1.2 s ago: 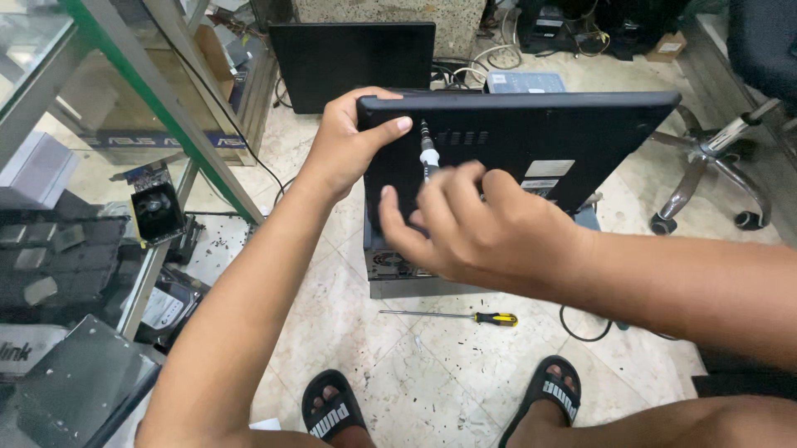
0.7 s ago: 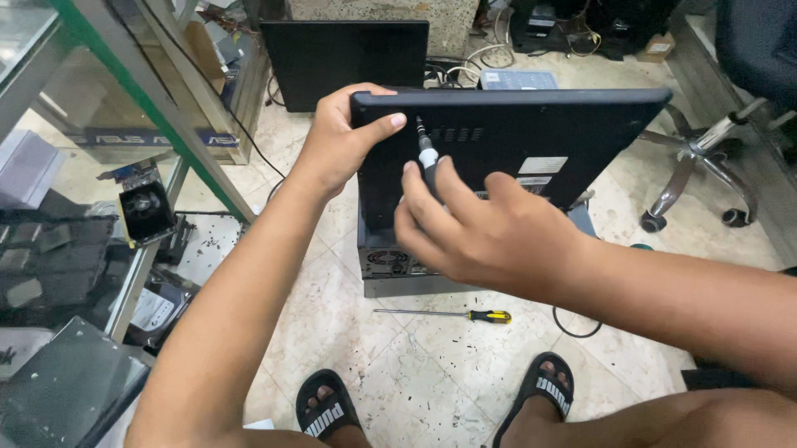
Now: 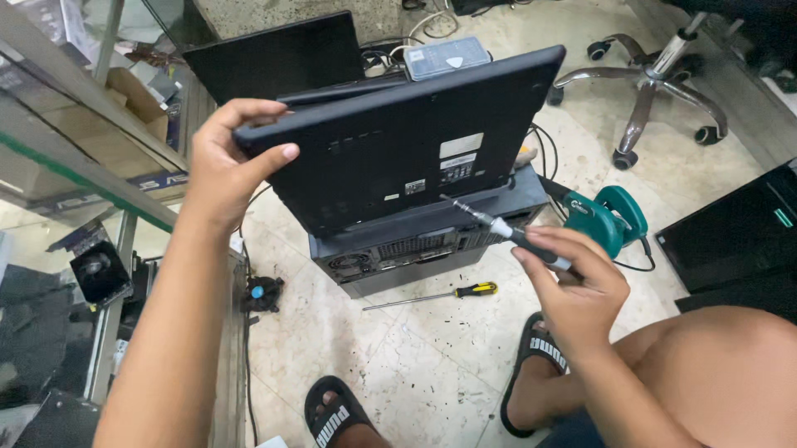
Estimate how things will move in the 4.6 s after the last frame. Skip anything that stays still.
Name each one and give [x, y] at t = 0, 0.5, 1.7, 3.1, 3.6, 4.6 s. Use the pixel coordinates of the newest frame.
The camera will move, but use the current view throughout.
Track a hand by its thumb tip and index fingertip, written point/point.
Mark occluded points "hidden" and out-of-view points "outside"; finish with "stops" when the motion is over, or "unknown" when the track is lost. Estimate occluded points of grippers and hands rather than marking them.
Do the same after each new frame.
black laptop: [401, 152] [428, 148] [416, 150] [413, 151] [407, 151] [402, 149]
grey and white precision screwdriver: [511, 233] [570, 192] [591, 154] [587, 145] [584, 139] [581, 138]
left hand: [298, 146]/[275, 103] [516, 135]/[522, 54] [521, 104]/[513, 80] [526, 104]/[507, 71] [520, 107]/[523, 82] [521, 108]/[522, 72]
right hand: [512, 249]/[530, 240] [573, 209]/[589, 209] [595, 169]/[605, 164] [580, 155]/[608, 152] [579, 143]/[606, 155] [570, 158]/[606, 136]

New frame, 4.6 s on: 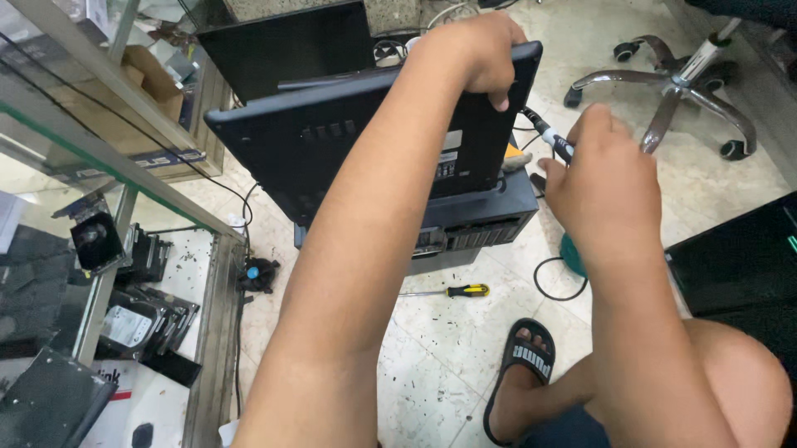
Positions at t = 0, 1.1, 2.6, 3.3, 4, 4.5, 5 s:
grey and white precision screwdriver: [558, 144] [559, 147] [566, 142] [562, 145] [562, 153] [562, 157] [419, 198]
left hand: [501, 109]/[507, 72] [494, 109]/[503, 84] [496, 103]/[508, 79] [494, 106]/[505, 82] [447, 99]/[463, 22] [255, 153]/[243, 103] [216, 139]/[210, 110]
right hand: [546, 164]/[582, 144] [552, 162]/[581, 146] [558, 158]/[596, 140] [548, 167]/[582, 141] [542, 173]/[578, 149] [557, 166]/[582, 166] [421, 219]/[426, 193]

